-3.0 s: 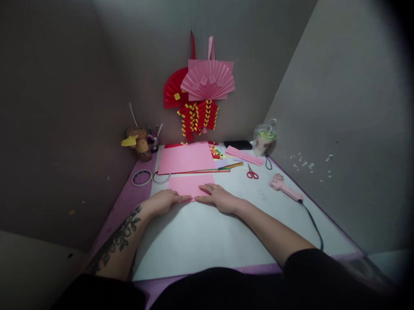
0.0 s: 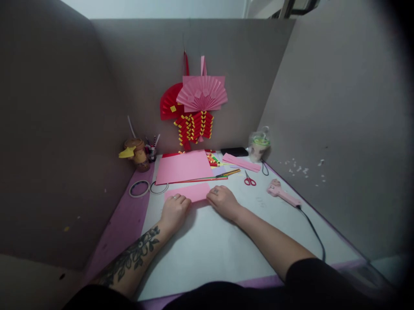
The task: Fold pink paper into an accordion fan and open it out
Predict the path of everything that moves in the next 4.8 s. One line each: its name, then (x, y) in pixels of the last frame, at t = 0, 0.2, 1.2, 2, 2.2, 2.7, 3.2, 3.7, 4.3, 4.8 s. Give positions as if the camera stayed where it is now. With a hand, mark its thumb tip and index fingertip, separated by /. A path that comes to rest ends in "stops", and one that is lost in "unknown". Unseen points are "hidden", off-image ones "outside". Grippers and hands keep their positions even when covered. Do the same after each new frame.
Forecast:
pink paper sheet with pleated edge: (188, 193) (186, 193) (186, 196) (195, 178) (185, 188) (198, 184) (194, 192) stops
bunch of pencils: (228, 173) (227, 174) (244, 171) stops
left hand: (190, 205)/(189, 206) (184, 203)/(184, 204) (191, 206)/(189, 208) (176, 193)/(178, 197) (198, 203)/(200, 198) (179, 195)/(185, 188) (193, 207)/(193, 207) (196, 206)/(195, 206) (181, 207)/(182, 209) (195, 205)/(195, 206)
right hand: (209, 198)/(209, 201) (231, 177)/(228, 178) (198, 206)/(199, 199) (214, 181)/(214, 182) (201, 197)/(200, 197) (193, 229)/(184, 226) (202, 206)/(202, 206) (200, 205)/(200, 205) (214, 200)/(214, 203) (206, 203)/(206, 204)

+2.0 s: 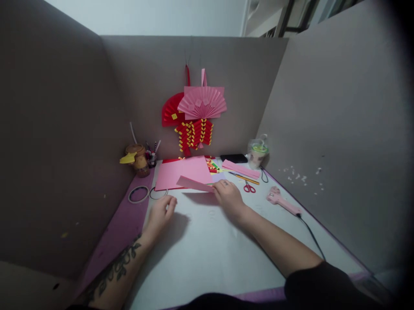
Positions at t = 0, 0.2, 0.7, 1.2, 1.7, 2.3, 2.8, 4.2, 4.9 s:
pink paper sheet with pleated edge: (195, 184) (185, 195) (198, 191) (194, 199) stops
left hand: (176, 199)/(178, 204) (197, 211)/(200, 205) (179, 202)/(185, 194) (193, 214)/(193, 215) (196, 213)/(194, 214) (180, 213)/(181, 216) (194, 212)/(195, 213) (192, 217)/(191, 215) (194, 210)/(192, 214)
right hand: (214, 187)/(214, 189) (201, 204)/(199, 204) (193, 237)/(183, 234) (201, 213)/(202, 213) (200, 212)/(200, 212) (214, 207)/(214, 210) (205, 210)/(205, 211) (207, 212)/(207, 212) (208, 208)/(208, 212)

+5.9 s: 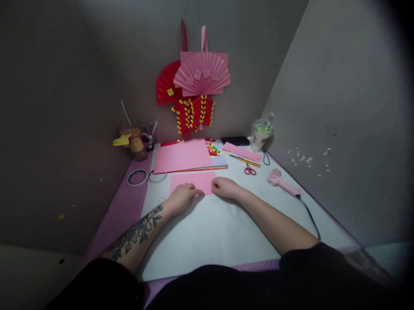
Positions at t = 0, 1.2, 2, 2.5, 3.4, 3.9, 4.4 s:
left hand: (197, 195)/(203, 194) (203, 204)/(205, 197) (173, 195)/(174, 197) (211, 231)/(205, 199) (184, 197)/(176, 198) (204, 224)/(199, 199) (183, 206)/(176, 209)
right hand: (214, 190)/(215, 191) (213, 198)/(214, 183) (201, 216)/(199, 195) stops

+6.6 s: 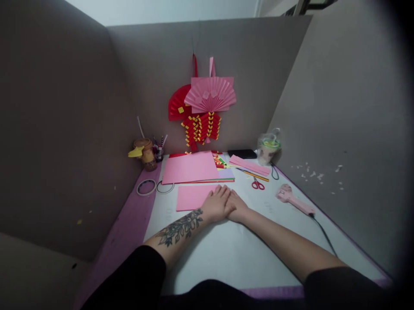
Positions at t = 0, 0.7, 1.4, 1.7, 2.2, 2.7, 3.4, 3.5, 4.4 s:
left hand: (234, 206)/(230, 188) (201, 205)/(197, 191) unknown

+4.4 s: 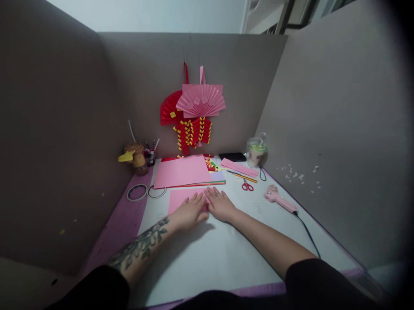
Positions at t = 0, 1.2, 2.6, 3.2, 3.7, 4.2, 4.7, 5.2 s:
pink paper sheet with pleated edge: (191, 200) (193, 199) (192, 185) (189, 197) (189, 197) (192, 197) stops
left hand: (206, 214)/(207, 196) (189, 209)/(189, 201) (183, 202)/(188, 196) (185, 203)/(189, 191) (191, 207)/(194, 204) (196, 209)/(196, 209) (194, 210)/(194, 210) (172, 208)/(174, 211)
right hand: (207, 203)/(205, 191) (206, 209)/(207, 209) (198, 223)/(198, 221) (208, 209)/(213, 202) (202, 207)/(201, 205) (202, 208)/(201, 209) (199, 208)/(199, 209) (215, 206)/(215, 207)

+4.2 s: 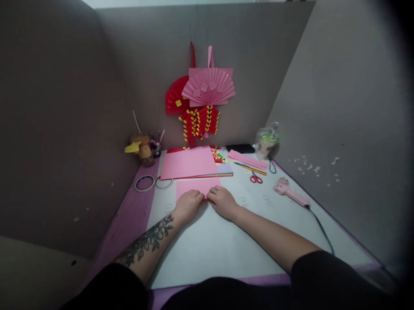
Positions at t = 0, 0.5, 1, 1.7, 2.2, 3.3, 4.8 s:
left hand: (203, 201)/(202, 201) (201, 201)/(201, 202) (179, 199)/(181, 202) (197, 198)/(196, 201) (195, 196)/(194, 200) (199, 200)/(205, 201) (202, 204)/(212, 199)
right hand: (209, 199)/(208, 200) (206, 199)/(206, 200) (222, 197)/(222, 199) (210, 197)/(210, 200) (212, 195)/(213, 198) (212, 195)/(214, 198) (233, 203)/(233, 203)

